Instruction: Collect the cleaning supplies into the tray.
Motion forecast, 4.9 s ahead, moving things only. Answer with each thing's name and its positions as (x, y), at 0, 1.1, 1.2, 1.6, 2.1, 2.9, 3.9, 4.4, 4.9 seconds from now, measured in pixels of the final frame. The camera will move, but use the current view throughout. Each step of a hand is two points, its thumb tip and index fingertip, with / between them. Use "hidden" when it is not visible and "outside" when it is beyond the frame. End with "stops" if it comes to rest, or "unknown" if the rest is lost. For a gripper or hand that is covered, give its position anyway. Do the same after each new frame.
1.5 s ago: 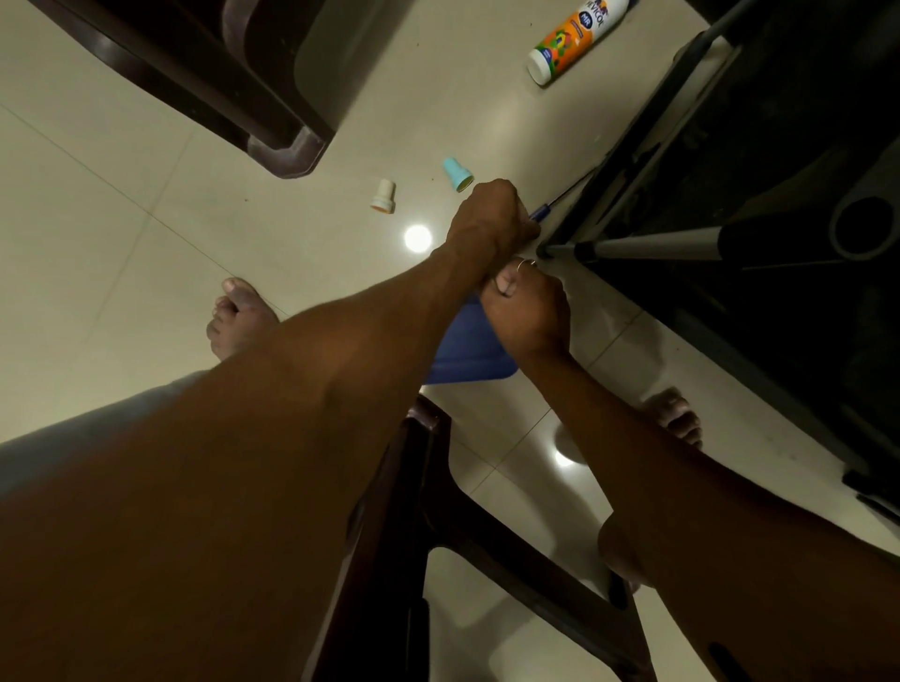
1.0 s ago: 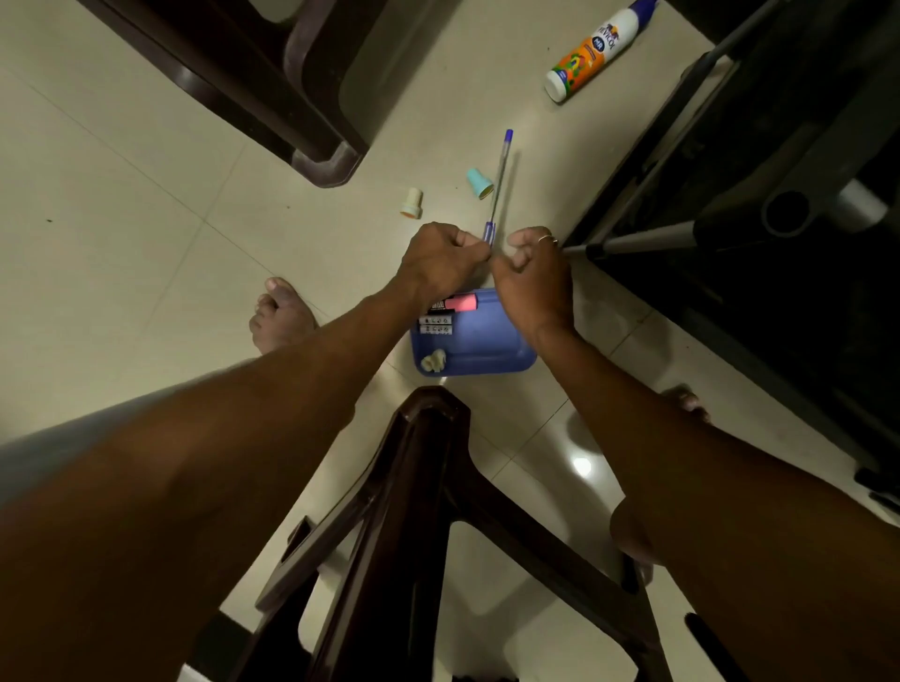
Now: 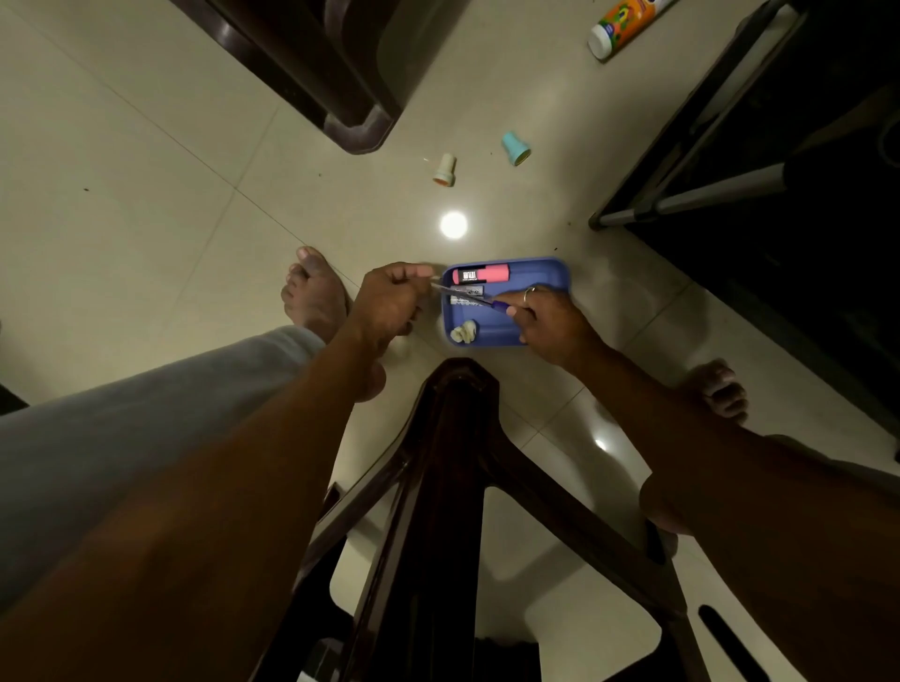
blue ballpoint pen: (468, 295) (493, 312) (493, 312) (493, 312) (507, 307) stops
small teal stamp: (516, 148) (516, 148) (516, 148) (516, 148) (516, 148) (512, 145) (521, 278) (526, 275) (523, 271)
left hand: (424, 281)/(435, 278) (457, 317)/(440, 315) (457, 318)/(439, 315) (463, 311)/(440, 309) (456, 231)/(434, 245) (459, 166)/(430, 169) (455, 239)/(441, 246) (470, 252)/(456, 257) (465, 249)/(454, 256)
right hand: (517, 311)/(508, 304) (539, 324)/(533, 296) (536, 326)/(530, 300) (530, 319)/(523, 296) (507, 256)/(526, 267) (507, 157)/(524, 140) (523, 281)/(529, 276) (531, 282)/(536, 285) (524, 276)/(539, 283)

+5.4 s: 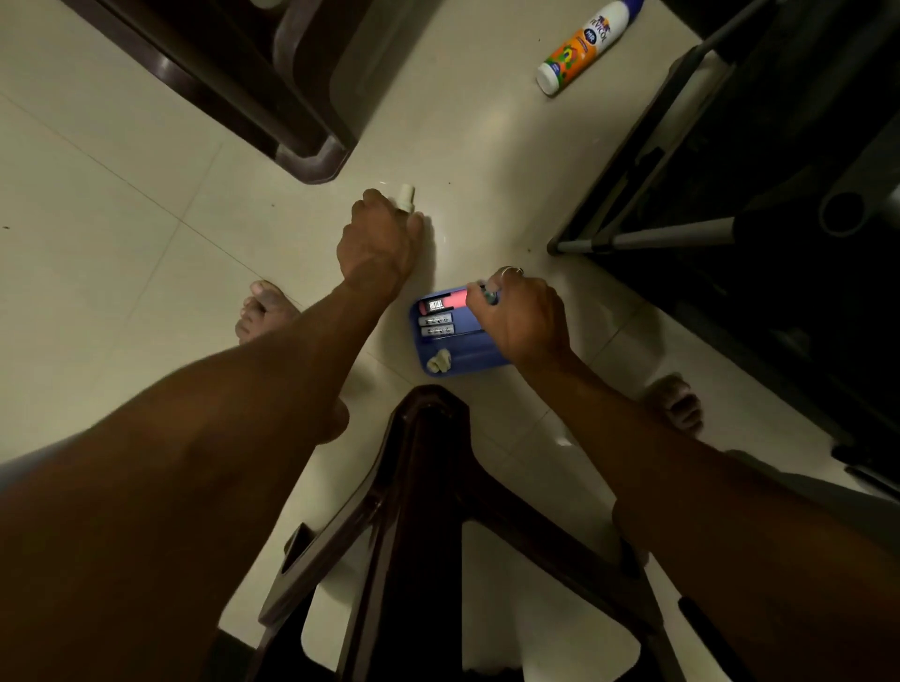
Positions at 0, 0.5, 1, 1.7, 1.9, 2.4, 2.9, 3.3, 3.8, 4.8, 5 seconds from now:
small cream stamp: (405, 198) (413, 204) (473, 265) (511, 297) (507, 294) (508, 291) stops
white and orange glue bottle: (588, 44) (588, 44) (588, 44) (588, 44) (588, 44) (588, 44) (588, 44) (609, 25) (602, 38) (519, 143) (512, 217)
left hand: (419, 210)/(386, 208) (422, 210)/(397, 197) (475, 283)/(470, 254) (447, 293)/(441, 287) (448, 286)/(444, 289) (449, 280)/(447, 282) (507, 149)/(494, 158) (585, 75)/(551, 43) (561, 91)/(542, 59) (467, 198)/(459, 168) (464, 257)/(461, 226)
right hand: (477, 281)/(495, 297) (483, 282)/(491, 290) (483, 273)/(489, 261) (513, 299)/(525, 298) (511, 293)/(521, 290) (510, 288)/(518, 287) (510, 246)/(511, 264) (511, 235)/(511, 252) (506, 229)/(507, 236) (475, 215)/(496, 222) (477, 229)/(507, 211)

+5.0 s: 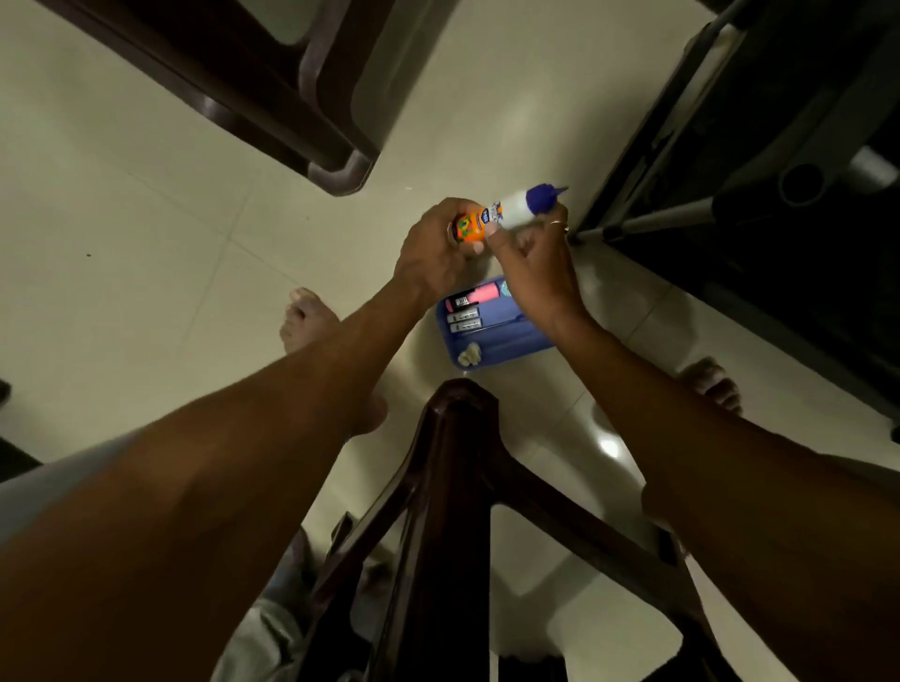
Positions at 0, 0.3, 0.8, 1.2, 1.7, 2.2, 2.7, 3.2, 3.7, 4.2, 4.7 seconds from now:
white and orange glue bottle: (503, 214) (510, 300) (497, 331) (480, 335) (449, 344) stops
blue plastic tray: (492, 322) (492, 322) (500, 317) (499, 317) (500, 317) (498, 318) (500, 315) (495, 304) (473, 297) (166, 262) hidden
left hand: (482, 253)/(478, 225) (482, 309)/(492, 280) (443, 316)/(441, 302) (441, 313)/(438, 300) (449, 313)/(429, 305) (437, 332)/(433, 318) (434, 326)/(436, 311) (427, 316)/(415, 294) (345, 312)/(335, 257) unknown
right hand: (491, 226)/(520, 207) (498, 297)/(511, 278) (500, 335)/(508, 297) (496, 336)/(502, 299) (504, 338)/(511, 290) (544, 318)/(549, 277) (556, 304)/(559, 281) (567, 300)/(561, 280) (612, 305)/(595, 264) unknown

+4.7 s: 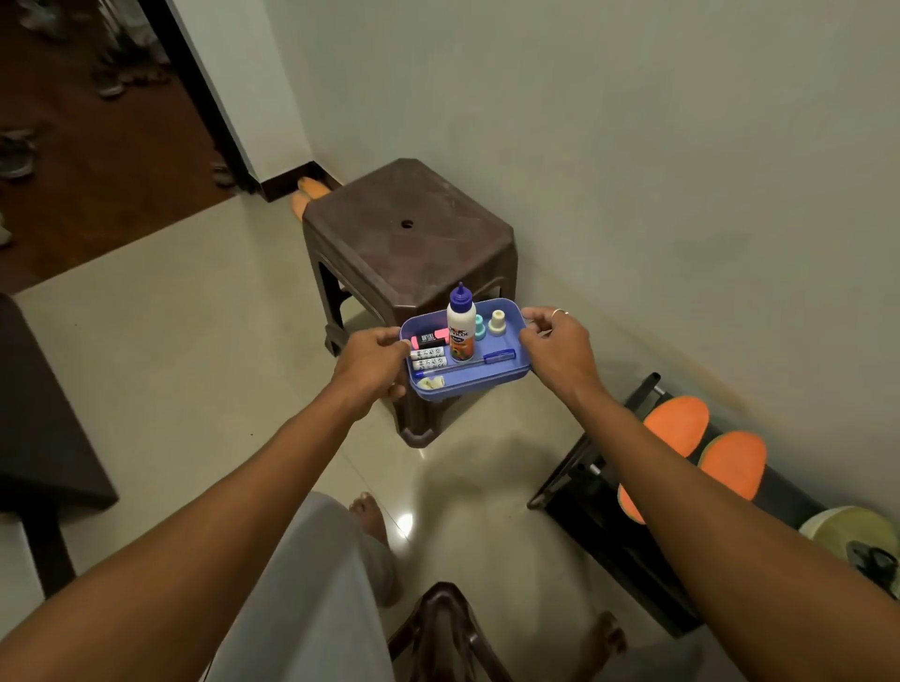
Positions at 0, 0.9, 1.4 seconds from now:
blue plastic tray: (465, 350) (427, 261) (421, 259)
left hand: (405, 334)/(409, 332) (383, 259)/(380, 261) (380, 258)/(379, 260)
right hand: (530, 328)/(522, 317) (470, 231)/(467, 228) (463, 229)/(460, 225)

